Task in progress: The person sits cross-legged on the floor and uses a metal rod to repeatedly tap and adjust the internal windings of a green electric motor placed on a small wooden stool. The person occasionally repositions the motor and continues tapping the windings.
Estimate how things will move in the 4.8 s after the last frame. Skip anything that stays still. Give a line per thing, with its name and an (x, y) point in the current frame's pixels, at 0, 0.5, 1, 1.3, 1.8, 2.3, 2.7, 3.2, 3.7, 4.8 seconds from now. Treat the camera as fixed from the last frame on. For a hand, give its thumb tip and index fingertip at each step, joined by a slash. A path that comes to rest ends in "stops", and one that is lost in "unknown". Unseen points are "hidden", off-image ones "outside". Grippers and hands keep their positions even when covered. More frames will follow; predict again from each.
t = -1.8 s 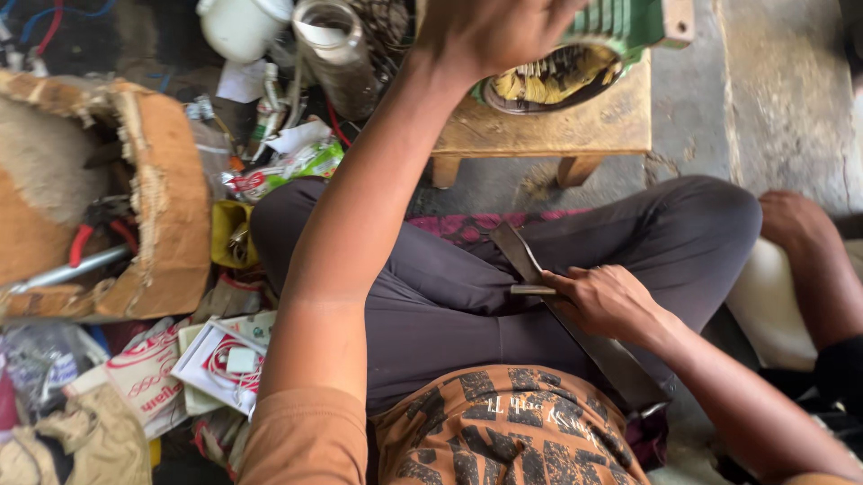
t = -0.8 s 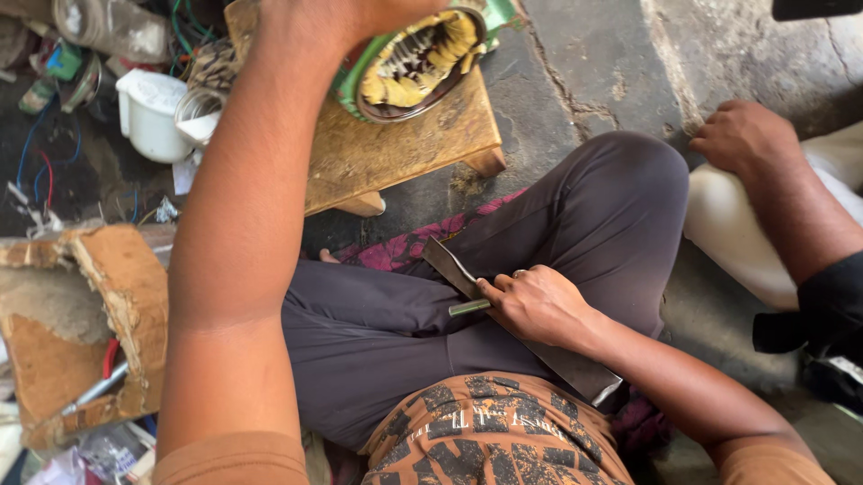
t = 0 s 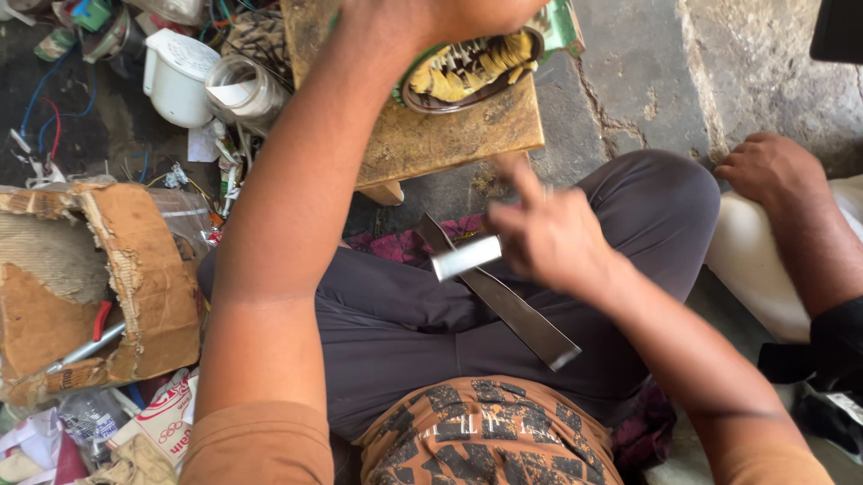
green electric motor: (485, 47) (479, 40) (471, 30) (464, 23) outside outside stops
long flat dark metal bar: (499, 296) (499, 296) (465, 284) (474, 283) (492, 307) (568, 251) (571, 209) (542, 210) (535, 196) (527, 198)
short shiny metal rod: (483, 252) (427, 152) (454, 266) (461, 260) (482, 297) (598, 239) (587, 135) (534, 128) (511, 73) (515, 66)
right hand: (508, 238)/(504, 230) (447, 164)/(425, 136) (457, 274)/(474, 264) (462, 282)/(467, 259) (486, 319)/(493, 311) (562, 264)/(590, 277) (557, 185)/(574, 181) (555, 149)/(542, 107) (548, 74)/(485, 68) (565, 69)/(506, 61)

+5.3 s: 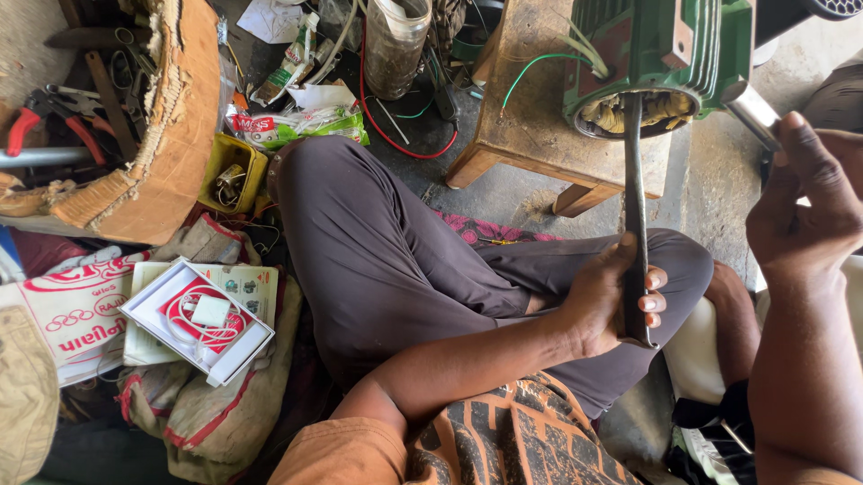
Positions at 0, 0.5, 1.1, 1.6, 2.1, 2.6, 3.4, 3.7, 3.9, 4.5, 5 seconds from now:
long flat dark metal bar: (635, 222) (632, 225) (633, 226) (633, 212) (631, 220) (631, 223) (629, 294) (635, 298) (630, 306) (612, 311) (585, 329)
short shiny metal rod: (771, 132) (691, 148) (689, 130) (725, 101) (668, 116) (686, 114) (655, 246) (666, 268) (670, 271) (642, 273) (592, 281)
left hand: (624, 233)/(637, 258) (619, 237)/(631, 259) (620, 247)/(631, 273) (619, 227)/(631, 249) (616, 240)/(630, 269) (616, 246)/(631, 274) (637, 357)/(630, 351) (633, 247)/(615, 178) (653, 188)/(630, 93) (659, 186)/(625, 115) (639, 117)/(649, 85)
right hand: (805, 148)/(793, 121) (720, 158)/(687, 139) (740, 148)/(718, 130) (741, 146)/(714, 119) (709, 119)/(689, 109) (702, 122)/(679, 118) (626, 282)/(653, 239) (629, 300)/(631, 267) (630, 303)/(633, 269) (609, 306)/(609, 277) (575, 313)/(573, 285)

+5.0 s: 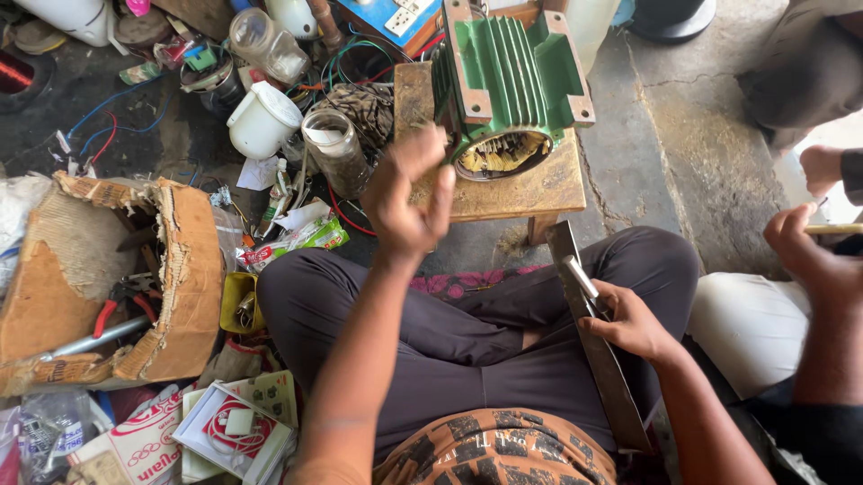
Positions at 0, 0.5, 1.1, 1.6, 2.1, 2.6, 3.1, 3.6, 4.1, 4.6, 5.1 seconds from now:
green electric motor: (510, 88) (506, 87) (473, 94) (467, 95) stops
long flat dark metal bar: (596, 337) (592, 339) (591, 340) (588, 339) (539, 344) (503, 272) (488, 249) stops
short shiny metal rod: (587, 286) (582, 285) (578, 287) (577, 286) (524, 308) (497, 199) (507, 198) (508, 188) stops
left hand: (450, 167)/(444, 143) (480, 120)/(475, 97) (433, 138)/(430, 108) (439, 144)/(434, 111) (413, 159)/(393, 126) (494, 319)/(517, 316) (483, 263)/(500, 265) (491, 256)/(507, 264) (495, 263)/(512, 273) stops
right hand: (579, 323)/(571, 295) (576, 324)/(570, 298) (574, 325)/(570, 304) (573, 326)/(565, 297) (524, 329)/(521, 262) (493, 239)/(498, 181) (511, 214)/(506, 196) (525, 204)/(512, 180) stops

